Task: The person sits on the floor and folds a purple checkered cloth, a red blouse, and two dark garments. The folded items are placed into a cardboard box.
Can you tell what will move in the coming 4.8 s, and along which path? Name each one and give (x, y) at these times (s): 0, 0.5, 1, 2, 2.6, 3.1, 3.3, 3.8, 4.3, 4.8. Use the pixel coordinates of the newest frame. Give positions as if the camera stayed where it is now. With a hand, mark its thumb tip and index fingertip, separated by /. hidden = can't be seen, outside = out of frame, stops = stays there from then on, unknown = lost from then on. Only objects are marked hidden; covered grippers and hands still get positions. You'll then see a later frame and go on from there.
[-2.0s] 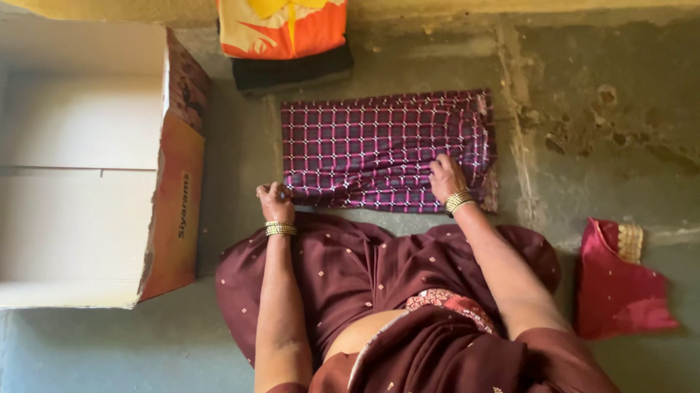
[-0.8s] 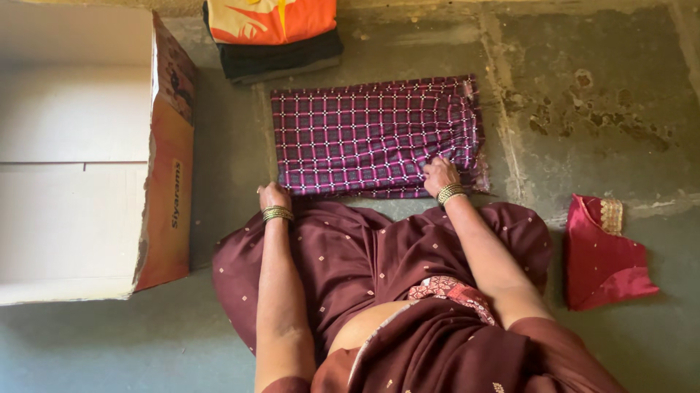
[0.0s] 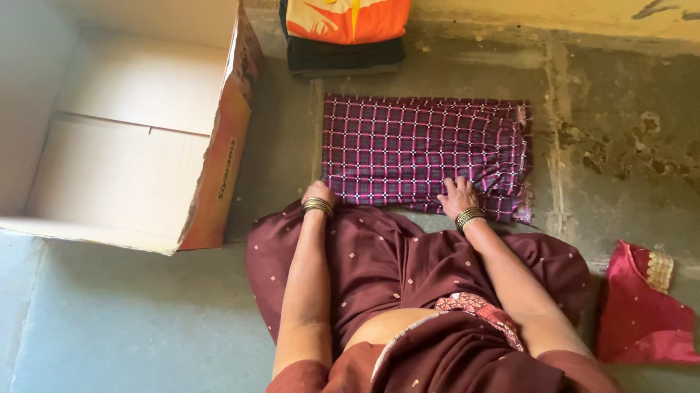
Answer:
purple checkered cloth: (427, 155) (426, 156) (425, 151) (417, 149) (419, 144) (419, 143) (417, 146) (389, 148) stops
left hand: (324, 188)/(322, 188) (331, 180)/(325, 177) (334, 190)/(324, 186) (320, 189)/(312, 188) (321, 184)/(311, 180) (322, 183)/(312, 181) (323, 183)/(312, 182) (326, 186)/(315, 183) (328, 185)/(315, 181) (350, 179)/(339, 160)
right hand: (439, 197)/(446, 181) (444, 193)/(446, 182) (342, 153)/(321, 144) (458, 195)/(459, 187) (497, 165)/(536, 164) (501, 162)/(510, 157) (500, 160)/(512, 149) (415, 176)/(418, 146) (406, 190)/(423, 162) (398, 167)/(391, 139)

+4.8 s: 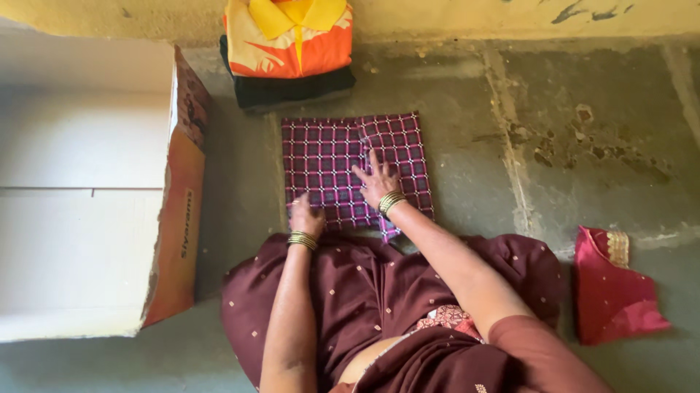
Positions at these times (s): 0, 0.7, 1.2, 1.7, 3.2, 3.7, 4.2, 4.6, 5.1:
purple checkered cloth: (355, 174) (362, 172) (359, 171) (359, 168) (393, 170) (392, 172) (401, 176) (365, 171) (363, 173)
left hand: (320, 210)/(306, 192) (325, 212)/(315, 199) (326, 213)/(316, 200) (326, 213)/(315, 201) (404, 204)/(407, 177) (415, 240)/(394, 206) (382, 192)/(353, 186) (246, 212)/(250, 217) (328, 210)/(321, 203)
right hand: (367, 192)/(356, 165) (396, 171)/(389, 149) (390, 147)/(404, 124) (393, 152)/(396, 130) (427, 149)/(409, 158) (402, 169)/(402, 158) (358, 171)/(358, 151) (368, 165)/(366, 154) (395, 176)/(384, 155)

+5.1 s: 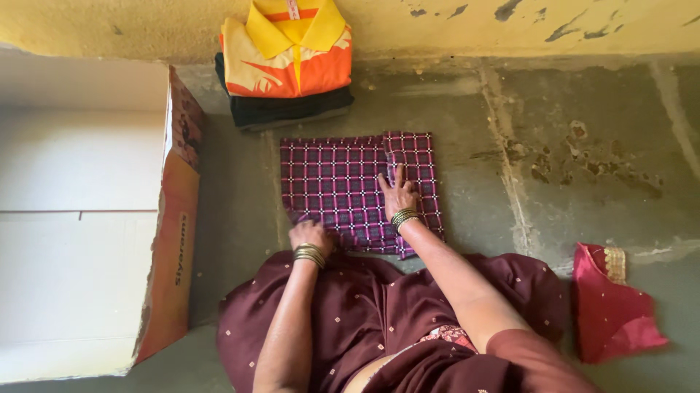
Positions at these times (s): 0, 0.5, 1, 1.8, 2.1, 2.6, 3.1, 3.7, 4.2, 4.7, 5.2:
purple checkered cloth: (362, 193) (357, 197) (355, 199) (358, 193) (383, 196) (391, 193) (384, 195) (391, 194) (389, 187) (397, 189) (398, 201)
left hand: (327, 231)/(320, 224) (334, 238)/(329, 219) (329, 239)/(321, 229) (304, 216)/(302, 216) (381, 217)/(385, 207) (409, 242)/(409, 230) (424, 240)/(426, 222) (426, 254)/(431, 240) (419, 262)/(418, 256) (374, 243)/(375, 231) (376, 251)/(373, 248)
right hand: (394, 196)/(383, 175) (391, 194)/(386, 171) (369, 201)/(377, 168) (380, 219)/(390, 191) (407, 200)/(407, 190) (414, 183)/(415, 172) (411, 167)/(416, 151) (423, 168)/(431, 154) (436, 185)/(441, 179) (415, 240)/(423, 236) (415, 255)/(421, 250)

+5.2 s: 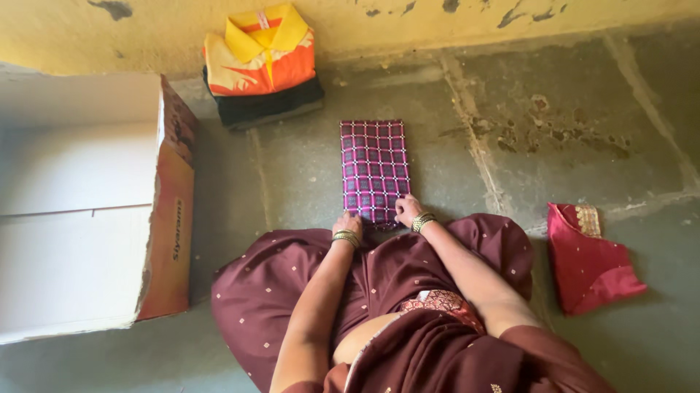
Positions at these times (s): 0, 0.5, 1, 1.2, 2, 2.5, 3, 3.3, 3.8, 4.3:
purple checkered cloth: (375, 172) (381, 174) (380, 176) (380, 173) (393, 86) (375, 69) (372, 74) stops
left hand: (359, 218)/(356, 217) (302, 216)/(303, 213) (299, 212)/(299, 212) (301, 209)/(301, 208) (300, 214)/(302, 215) (302, 218)/(303, 219) (300, 215)/(303, 216) (303, 212)/(305, 214) (310, 217)/(308, 217) (309, 217)/(310, 218)
right hand: (393, 217)/(398, 211) (411, 194)/(417, 188) (398, 175)/(409, 173) (391, 174)/(394, 175) (386, 106)/(387, 112) (355, 86)/(363, 84) (358, 94)/(358, 106) (497, 173)/(503, 172) (499, 169)/(506, 167) (362, 100)/(350, 76)

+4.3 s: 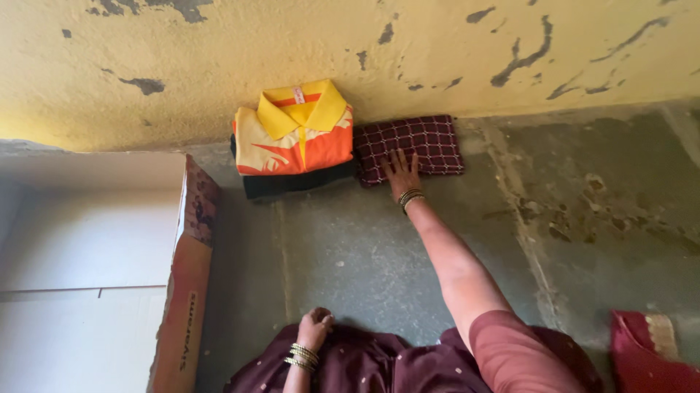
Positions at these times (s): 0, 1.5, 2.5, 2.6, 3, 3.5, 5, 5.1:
red blouse with gold trim: (653, 358) (680, 388) (398, 271) (371, 278) (371, 278) (364, 296) (415, 278) (415, 279)
left hand: (332, 314)/(332, 313) (343, 312)/(342, 311) (318, 325)/(316, 321) (317, 325)/(314, 321) (327, 333)/(322, 326) (394, 382)/(392, 373) (327, 307)/(326, 302) (316, 313)/(316, 309)
right hand: (395, 182)/(385, 156) outside (464, 315)/(461, 291) (449, 324)/(443, 301) (438, 311)/(437, 292) (397, 305)/(403, 290) (434, 318)/(428, 285) (432, 315)/(426, 285)

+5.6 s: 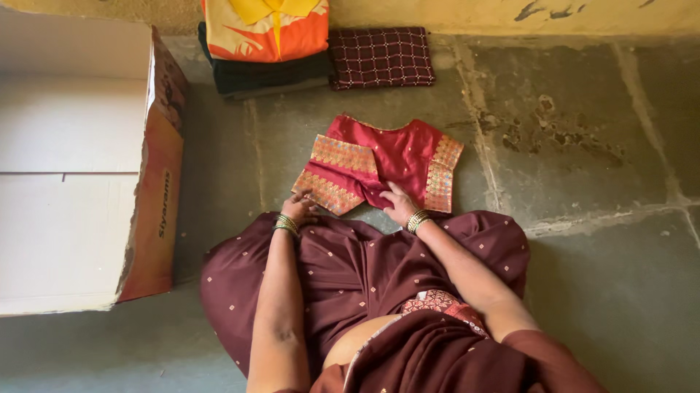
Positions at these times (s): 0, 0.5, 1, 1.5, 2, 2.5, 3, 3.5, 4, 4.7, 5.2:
red blouse with gold trim: (380, 166) (380, 169) (374, 174) (377, 176) (371, 167) (376, 164) (377, 158) (370, 161) (369, 162) (359, 161) (361, 158)
left hand: (314, 200)/(312, 187) (310, 195)/(295, 183) (296, 197)/(287, 197) (305, 201)/(288, 198) (303, 198)/(293, 201) (308, 203)/(302, 197) (300, 202)/(295, 197) (276, 194)/(275, 192) (257, 190)/(256, 194) (258, 181)/(256, 167) (264, 185)/(262, 168)
right hand: (384, 208)/(378, 192) (382, 208)/(379, 204) (400, 192)/(391, 189) (397, 196)/(390, 196) (405, 127)/(416, 90) (410, 183)/(430, 149) (451, 111)/(474, 91) (394, 189)/(400, 168) (390, 201)/(407, 173) (372, 224)/(368, 199) (384, 223)/(382, 192)

